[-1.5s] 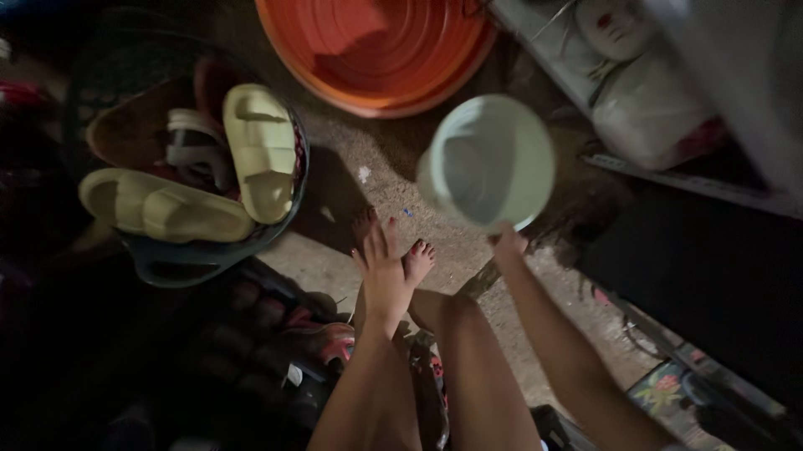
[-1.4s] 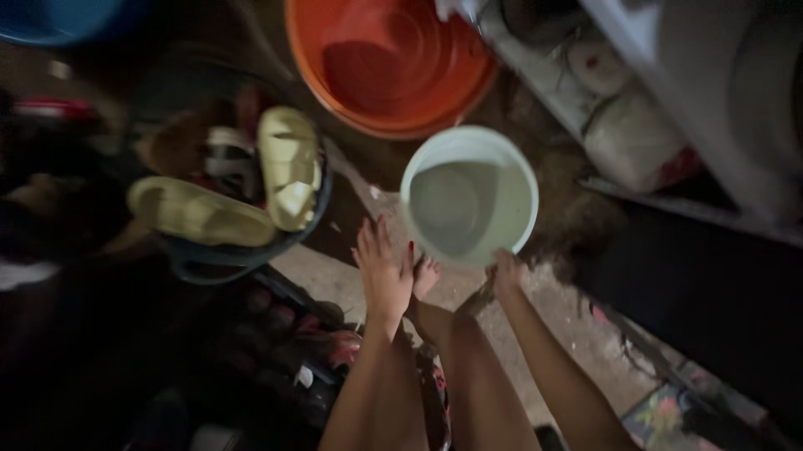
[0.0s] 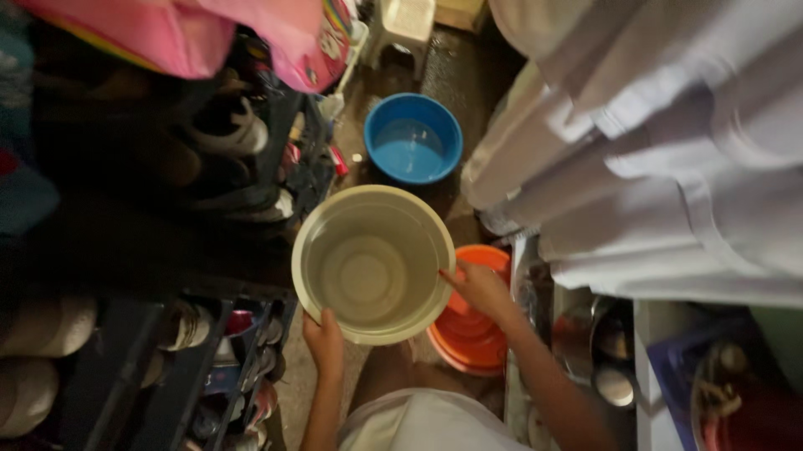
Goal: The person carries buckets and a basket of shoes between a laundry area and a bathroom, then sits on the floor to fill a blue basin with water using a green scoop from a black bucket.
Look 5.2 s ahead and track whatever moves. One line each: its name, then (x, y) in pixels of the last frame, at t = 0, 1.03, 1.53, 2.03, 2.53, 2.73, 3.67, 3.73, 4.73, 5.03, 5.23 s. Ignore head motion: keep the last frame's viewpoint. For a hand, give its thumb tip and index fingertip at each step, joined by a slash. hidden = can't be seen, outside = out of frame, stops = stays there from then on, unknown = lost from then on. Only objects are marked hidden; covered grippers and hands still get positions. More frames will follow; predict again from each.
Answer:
pale green plastic bucket: (374, 264) (404, 163) (429, 106) (452, 49) outside outside outside outside outside outside outside
left hand: (326, 309)/(319, 293) (365, 216)/(359, 206) (409, 157)/(403, 157) (441, 91)/(428, 94) (452, 43)/(441, 57) (462, 26)/(448, 35) (449, 7)/(433, 8) outside/(432, 1) outside outside (512, 19)/(498, 12)
right hand: (442, 271)/(450, 261) (672, 3)/outside unknown

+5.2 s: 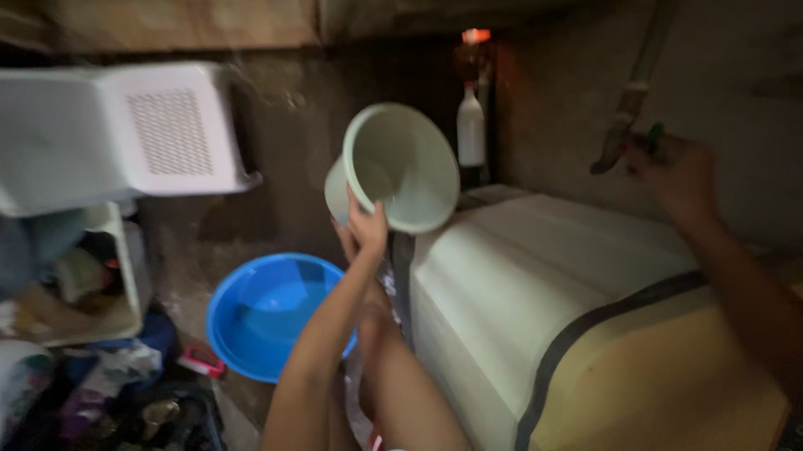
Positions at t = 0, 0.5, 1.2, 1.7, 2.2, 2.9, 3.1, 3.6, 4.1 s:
pale green plastic bucket: (395, 169) (425, 146) (440, 152) stops
left hand: (380, 206)/(348, 183) (408, 178)/(385, 155) (418, 177)/(394, 163) (356, 238)/(337, 226) (296, 344)/(284, 332) (272, 446)/(266, 432) (266, 426)/(257, 413) (291, 422)/(280, 404) (282, 410)/(274, 396)
right hand: (624, 154)/(631, 157) (634, 160)/(636, 167) (551, 219)/(553, 222) (335, 206)/(339, 205) (291, 218)/(306, 215) (205, 327)/(240, 302) (222, 319)/(256, 299) (199, 306)/(240, 282) (187, 297)/(234, 270)

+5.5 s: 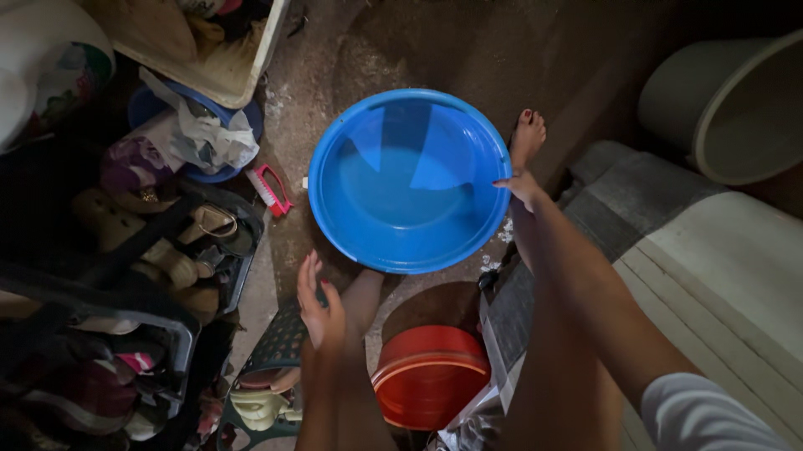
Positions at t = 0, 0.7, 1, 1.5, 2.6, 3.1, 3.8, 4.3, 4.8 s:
blue plastic basin: (409, 180) (494, 153) (626, 122) outside outside outside outside outside outside
small white plastic chair: outside outside outside outside (384, 195) (387, 198) (384, 196) (391, 195) (393, 196)
left hand: (324, 281)/(305, 256) (357, 86)/(259, 12) outside outside (408, 298)/(386, 292) (414, 301)/(388, 295) (414, 299)/(394, 291) stops
right hand: (492, 182)/(499, 172) (599, 197)/(601, 170) (709, 228)/(711, 221) outside (742, 174)/(760, 162) (628, 73)/(633, 66) outside outside outside

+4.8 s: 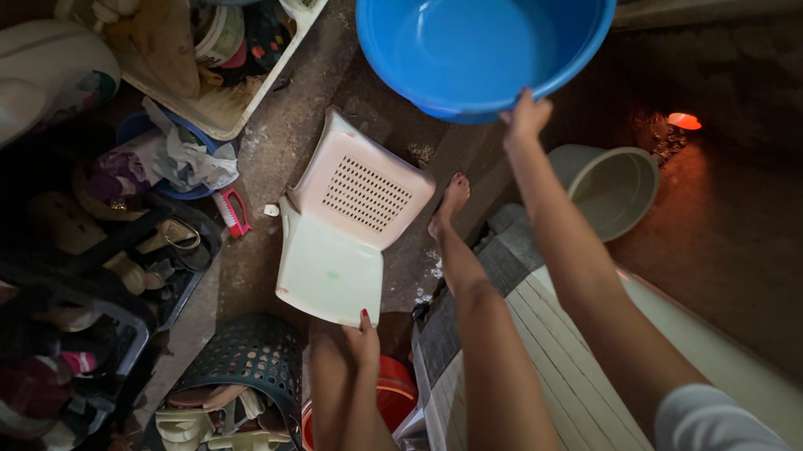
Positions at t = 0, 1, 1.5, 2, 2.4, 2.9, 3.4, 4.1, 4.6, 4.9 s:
blue plastic basin: (484, 38) (452, 76) (452, 76) (452, 76) (452, 76) (452, 76) hidden hidden hidden hidden
left hand: (364, 309)/(347, 307) (407, 195)/(370, 168) (285, 430)/(181, 437) outside outside outside outside outside outside outside
right hand: (526, 86)/(524, 88) (429, 147)/(478, 93) (297, 376)/(283, 309) outside outside outside outside outside outside outside

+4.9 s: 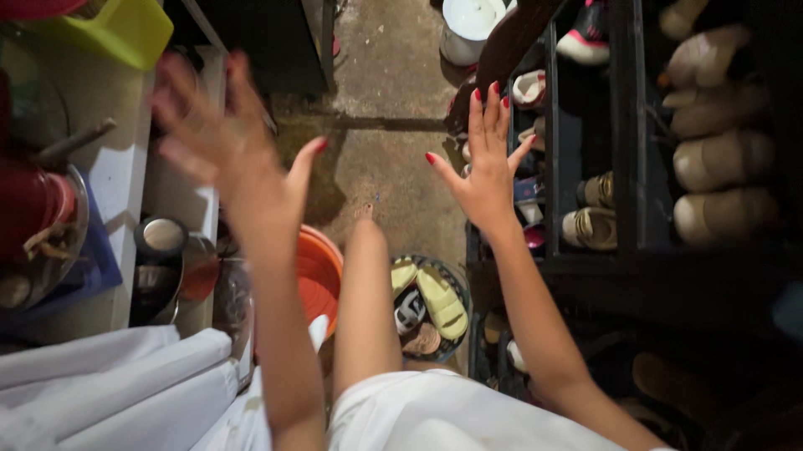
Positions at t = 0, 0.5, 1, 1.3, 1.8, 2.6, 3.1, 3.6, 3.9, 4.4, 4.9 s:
left hand: (329, 155)/(235, 77) outside outside outside outside outside outside outside outside outside outside
right hand: (430, 158)/(478, 94) outside outside outside outside outside outside outside outside outside outside

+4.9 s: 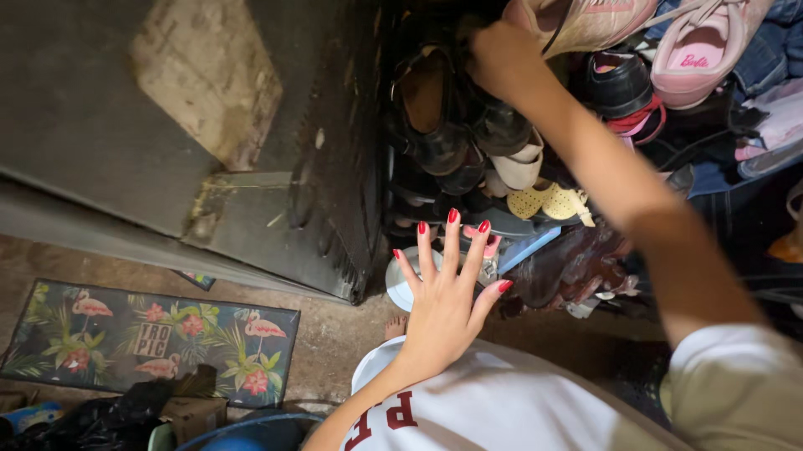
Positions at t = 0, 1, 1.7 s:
left hand: (501, 286)/(479, 227) (469, 301)/(434, 243) (474, 308)/(442, 250)
right hand: (479, 58)/(479, 49) (731, 86)/(721, 76) (492, 69)/(511, 67)

